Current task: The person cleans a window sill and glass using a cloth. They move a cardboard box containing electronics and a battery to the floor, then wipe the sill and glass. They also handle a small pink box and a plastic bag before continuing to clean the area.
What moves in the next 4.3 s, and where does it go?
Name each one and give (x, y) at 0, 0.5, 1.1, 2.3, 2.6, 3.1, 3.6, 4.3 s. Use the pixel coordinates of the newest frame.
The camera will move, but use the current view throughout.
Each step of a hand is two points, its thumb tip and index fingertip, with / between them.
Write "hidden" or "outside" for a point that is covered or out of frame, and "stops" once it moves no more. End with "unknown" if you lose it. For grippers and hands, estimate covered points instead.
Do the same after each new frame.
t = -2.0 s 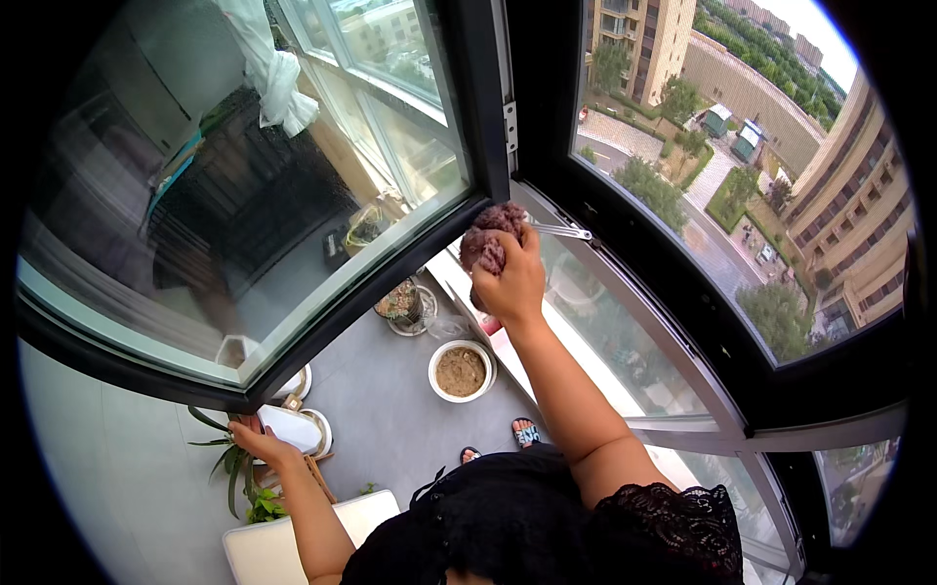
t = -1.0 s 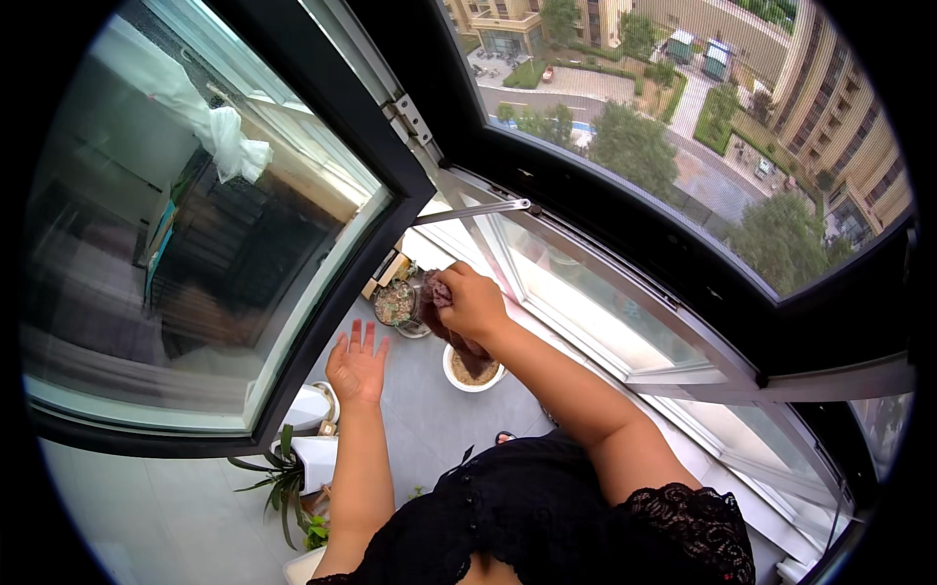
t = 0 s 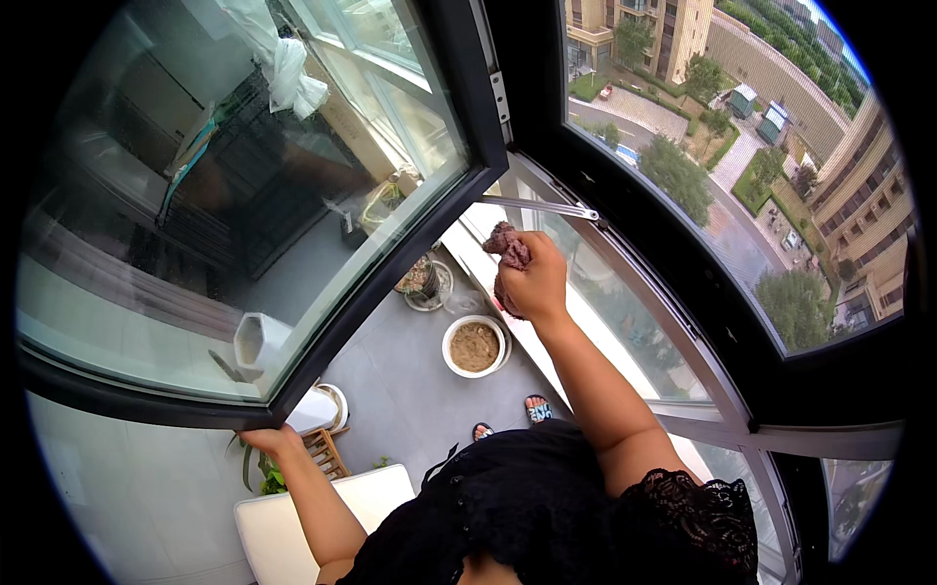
mauve cleaning cloth: (507, 249) (520, 279) (414, 428) (528, 258) (512, 216) (501, 266) (493, 214) (586, 254)
hinged window sash: (256, 197) (247, 259) (225, 346) (230, 269) stops
left hand: (226, 416)/(230, 392) (252, 458)/(252, 430) (331, 454)/(278, 437) (505, 412)/(453, 358) (519, 307)/(460, 265) (501, 361)/(455, 321) (490, 380)/(448, 343) (475, 395)/(437, 360)
right hand: (509, 259)/(510, 236) (521, 264)/(522, 244) (415, 424)/(405, 402) (512, 233)/(507, 206) (504, 224)/(508, 194) (510, 206)/(516, 180) (483, 166)/(507, 142) (582, 284)/(582, 263)

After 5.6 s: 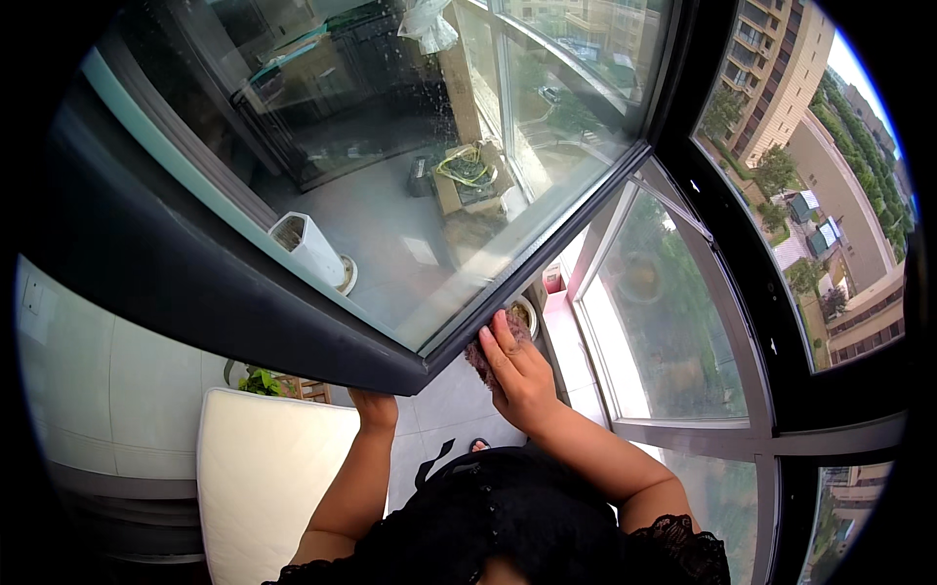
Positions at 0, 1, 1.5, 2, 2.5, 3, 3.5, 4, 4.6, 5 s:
mauve cleaning cloth: (492, 348) (328, 347) (260, 342) (321, 249) (363, 219) (419, 236) (568, 173) (635, 147) (622, 141) (499, 181)
hinged window sash: (381, 146) outside outside (474, 171) (478, 82) (404, 75) (407, 79) (445, 48) (435, 77) (447, 142)
left hand: (367, 368)/(369, 346) (335, 379)/(340, 328) (245, 347)/(248, 322) (322, 281)/(311, 249) (349, 254)/(361, 230) (403, 256)/(419, 233) (563, 171)/(573, 152) (641, 149)/(640, 131) (616, 150)/(628, 130) (483, 201)/(488, 184)
right hand: (494, 366)/(484, 330) (340, 364)/(290, 332) (361, 281)/(337, 261) (356, 302)/(358, 247) (357, 308)/(382, 259) (304, 341)/(339, 346) (292, 339)/(333, 363) (275, 334)/(318, 378) (270, 315)/(315, 350) (269, 350)/(317, 381)

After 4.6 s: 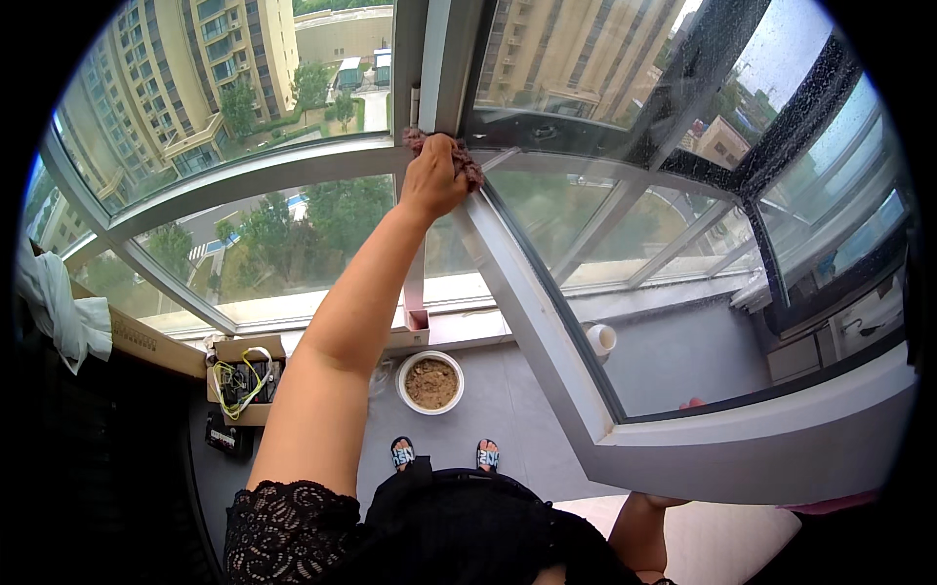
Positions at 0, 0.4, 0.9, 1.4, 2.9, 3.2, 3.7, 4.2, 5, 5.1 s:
mauve cleaning cloth: (455, 158) (522, 275) (578, 425) (594, 444) (438, 158) (465, 284) (341, 190) (256, 170) (286, 173) (295, 169)
hinged window sash: (681, 212) (690, 238) (693, 218) (719, 131) (635, 176) stops
left hand: (458, 169)/(451, 146) (526, 302)/(535, 283) (569, 430)/(584, 410) (587, 449)/(606, 431) (468, 176)/(469, 159) (462, 291)/(459, 267) (257, 218)/(279, 208) (225, 193)/(225, 185) (244, 208)/(235, 183) (245, 208)/(236, 182)
right hand: (693, 470)/(706, 412) (704, 466)/(716, 408) (692, 447)/(700, 401) (668, 427)/(670, 405) (577, 457)/(584, 451) (482, 408)/(501, 384) (337, 189)/(354, 174) (248, 193)/(249, 171) (291, 188)/(294, 161) (308, 181)/(305, 161)

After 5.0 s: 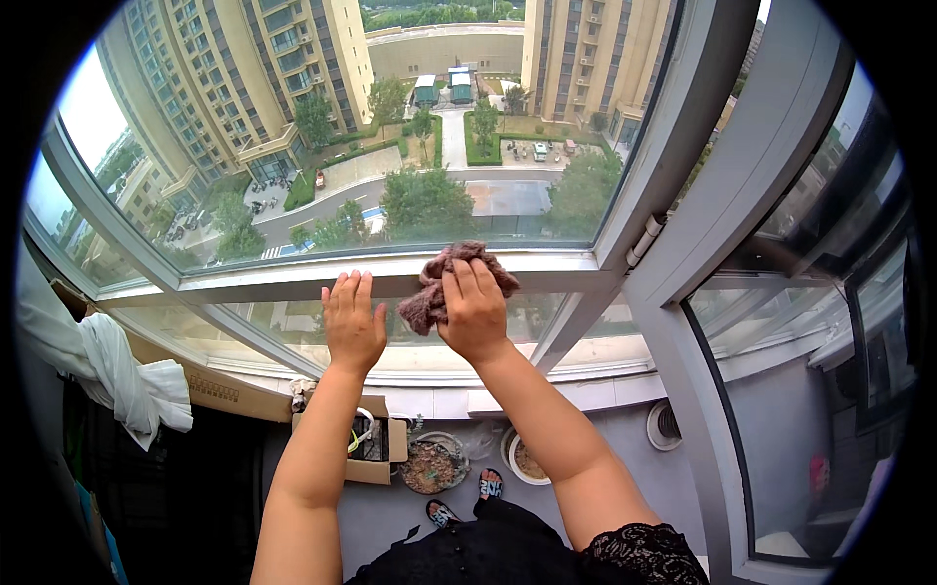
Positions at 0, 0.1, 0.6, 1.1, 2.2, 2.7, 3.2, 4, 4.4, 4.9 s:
mauve cleaning cloth: (451, 281) (465, 280) (556, 300) (574, 221) (227, 275) (204, 274) (387, 267) (258, 279) (204, 279) (204, 374)
left hand: (380, 308)/(367, 276) (382, 307)/(369, 275) (377, 310)/(363, 276) (379, 311)/(367, 276) (262, 384)/(247, 360) (234, 400)/(222, 380) (264, 383)/(250, 360) (230, 401)/(214, 381) (193, 364)/(181, 346) (185, 357)/(207, 346)
right hand: (456, 301)/(463, 269) (483, 298)/(482, 273) (569, 291)/(577, 266) (569, 248)/(575, 221) (213, 294)/(216, 287) (192, 303)/(191, 295) (388, 289)/(371, 264) (239, 300)/(227, 280) (194, 299)/(188, 293) (206, 381)/(196, 364)

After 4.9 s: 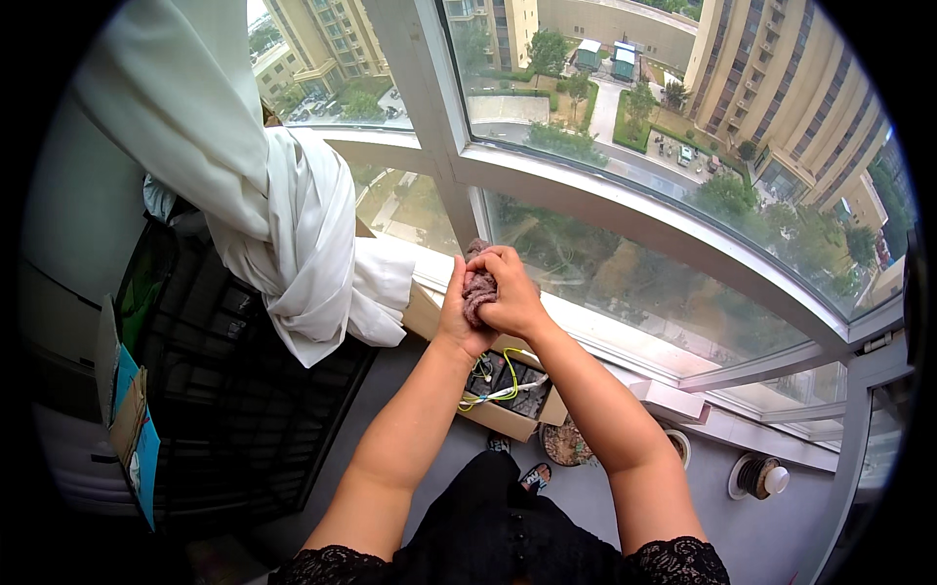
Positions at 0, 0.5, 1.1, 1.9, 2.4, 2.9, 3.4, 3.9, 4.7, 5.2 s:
mauve cleaning cloth: (480, 288) (347, 131) (342, 151) (410, 202) (372, 242) (313, 281) (179, 320) (157, 355) (303, 228) (304, 166)
knotted white curtain: (310, 237) (310, 237) (310, 237) (310, 237) (272, 252) (211, 266) (130, 339) (125, 407) (198, 212) (198, 212)
tall cardboard box: (410, 304) (410, 304) (410, 304) (410, 304) (280, 166) (282, 181) (265, 196) (248, 182) (237, 136) (237, 136)
left hand: (453, 254)/(496, 251) (331, 129)/(324, 134) (343, 144)/(336, 143) (396, 184)/(408, 177) (354, 229)/(322, 199) (282, 262)/(301, 224) (147, 310)/(163, 279) (128, 355)/(128, 333) (283, 203)/(309, 180) (276, 151)/(281, 130)
right hand: (482, 299)/(473, 270) (621, 214)/(642, 185) (596, 243)/(641, 191) (596, 239)/(637, 179) (600, 237)/(633, 177) (608, 236)/(636, 177) (354, 321)/(367, 256) (297, 296)/(324, 242) (321, 220)/(350, 200) (398, 185)/(396, 163)

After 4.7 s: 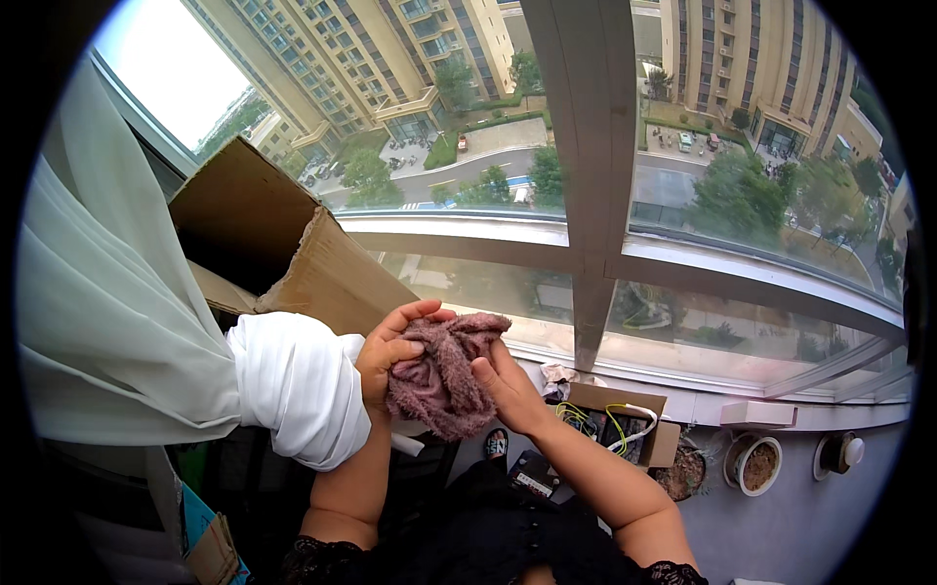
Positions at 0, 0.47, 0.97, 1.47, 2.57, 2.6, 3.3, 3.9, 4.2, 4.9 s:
mauve cleaning cloth: (444, 373) (418, 284) (399, 224) (354, 229) (300, 231) (305, 228) (503, 233) outside (566, 203) outside
left hand: (412, 347)/(432, 303) (372, 269)/(368, 234) (362, 214)/(346, 223) (323, 232)/(320, 237) (315, 229)/(305, 230) (317, 229)/(308, 231) (539, 250)/(533, 245) outside (597, 235)/(609, 215) outside
right hand: (475, 363)/(484, 317) (577, 307)/(576, 281) (479, 259)/(469, 240) (480, 261)/(470, 242) (485, 267)/(474, 240) (484, 268)/(473, 240) (552, 286)/(551, 272) (616, 339)/(620, 333) (614, 374)/(620, 366) (634, 395)/(644, 391)

